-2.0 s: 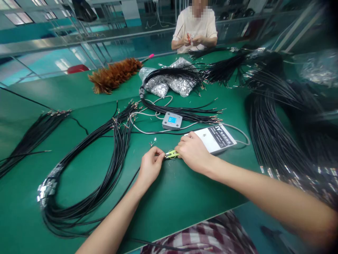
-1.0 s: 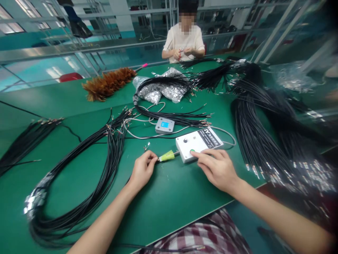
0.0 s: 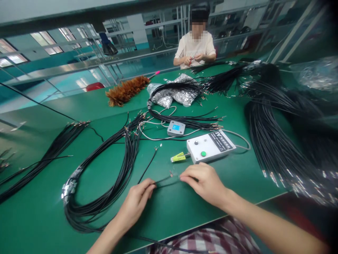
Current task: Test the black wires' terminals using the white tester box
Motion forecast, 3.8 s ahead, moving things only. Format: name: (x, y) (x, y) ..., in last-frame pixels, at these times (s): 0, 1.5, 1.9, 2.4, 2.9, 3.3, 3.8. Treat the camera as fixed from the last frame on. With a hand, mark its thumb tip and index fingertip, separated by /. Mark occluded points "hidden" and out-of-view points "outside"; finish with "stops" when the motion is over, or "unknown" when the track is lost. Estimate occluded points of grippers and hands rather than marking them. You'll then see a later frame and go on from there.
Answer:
black wire: (146, 169) (138, 206) (143, 208) (141, 212) (139, 216) (138, 216) (135, 220)
left hand: (154, 185)/(153, 193) (183, 189)/(184, 192) (194, 184)/(195, 189) (187, 181)/(188, 187) (186, 182)/(186, 188) (185, 180)/(187, 187) (184, 178)/(185, 183)
right hand: (182, 176)/(182, 181) (199, 178)/(195, 176) (203, 178)/(197, 171) (195, 200)/(192, 178) (199, 187)/(195, 170) (193, 194)/(190, 173) (193, 195)/(187, 176)

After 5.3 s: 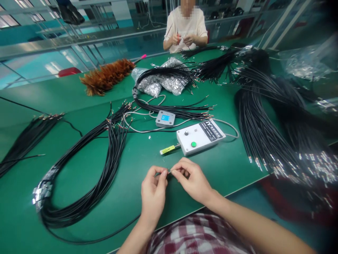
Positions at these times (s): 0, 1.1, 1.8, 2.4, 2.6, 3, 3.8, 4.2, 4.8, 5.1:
black wire: (119, 231) (80, 241) (87, 233) (92, 232) (91, 234) (159, 156) outside (85, 249) outside (74, 242)
left hand: (168, 170)/(166, 175) (156, 156)/(155, 160) (158, 151)/(158, 154) (159, 151)/(159, 154) (159, 151)/(159, 155) (158, 153)/(158, 157) (150, 163)/(149, 168) (163, 172)/(162, 178) (155, 164)/(153, 169) (156, 155)/(155, 159)
right hand: (175, 170)/(173, 174) (174, 148)/(170, 146) (174, 147)/(175, 151) (173, 147)/(174, 151) (172, 148)/(173, 151) (204, 145)/(198, 142) (196, 157)/(191, 155) (171, 169)/(171, 174) (171, 151)/(171, 148) (173, 150)/(174, 151)

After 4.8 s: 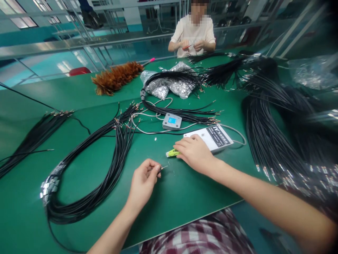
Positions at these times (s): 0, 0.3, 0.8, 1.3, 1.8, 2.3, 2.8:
black wire: (77, 251) (83, 239) (89, 232) (90, 232) (87, 236) (164, 157) (65, 253)
left hand: (162, 165)/(160, 170) (163, 157)/(162, 161) (164, 153)/(164, 157) (165, 153)/(165, 156) (164, 153)/(165, 158) (164, 154)/(165, 157) (157, 162)/(158, 166)
right hand: (178, 154)/(178, 151) (179, 153)/(180, 154) (179, 148)/(180, 152) (179, 149)/(179, 151) (177, 153)/(177, 150) (210, 161)/(205, 161) (199, 165)/(195, 161)

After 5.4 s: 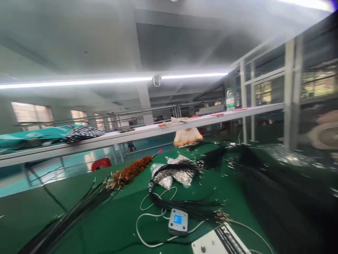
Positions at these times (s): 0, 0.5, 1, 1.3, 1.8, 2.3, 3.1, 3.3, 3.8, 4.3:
looped bundle of black wires: (63, 222) (63, 222) outside outside outside stops

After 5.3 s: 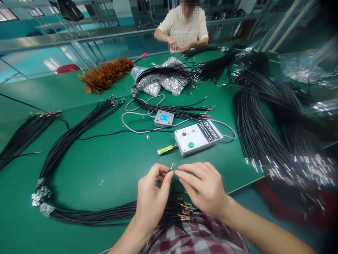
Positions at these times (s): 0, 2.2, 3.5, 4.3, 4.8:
black wire: (171, 169) (159, 167) (151, 153) (153, 153) (155, 152)
left hand: (173, 172)/(171, 175) (158, 175)/(162, 173) (156, 150)/(153, 155) stops
right hand: (185, 178)/(175, 172) (165, 167)/(164, 172) (170, 149)/(166, 145) (169, 145)/(171, 150) (171, 146)/(172, 149)

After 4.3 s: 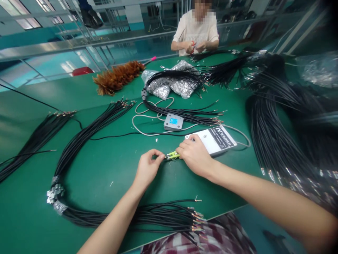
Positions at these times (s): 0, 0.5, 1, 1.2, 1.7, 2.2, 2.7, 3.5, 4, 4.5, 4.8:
black wire: (164, 158) (166, 157) (167, 158) (167, 159) (161, 158) (173, 177) (170, 176) (107, 146) (117, 171) stops
black wire: (180, 201) (180, 201) (180, 201) (180, 201) (180, 201) (180, 201) (180, 201) (180, 201) (188, 201) (179, 183) (176, 181)
left hand: (166, 155)/(165, 158) (168, 154)/(165, 158) (167, 154)/(165, 158) (167, 154)/(165, 158) (160, 156)/(157, 159) (174, 171)/(169, 175) (171, 168)/(168, 172) (107, 148)/(107, 149) (185, 204)/(189, 210) (184, 186)/(178, 191) (181, 183)/(174, 188)
right hand: (180, 150)/(181, 154) (182, 150)/(182, 154) (186, 153)/(182, 148) (215, 157)/(211, 155) (209, 161)/(208, 162) (175, 176)/(176, 174) (193, 166)/(188, 168) (204, 178)/(200, 179) (202, 191)/(194, 192) (190, 179)/(184, 174) (190, 189)/(182, 178)

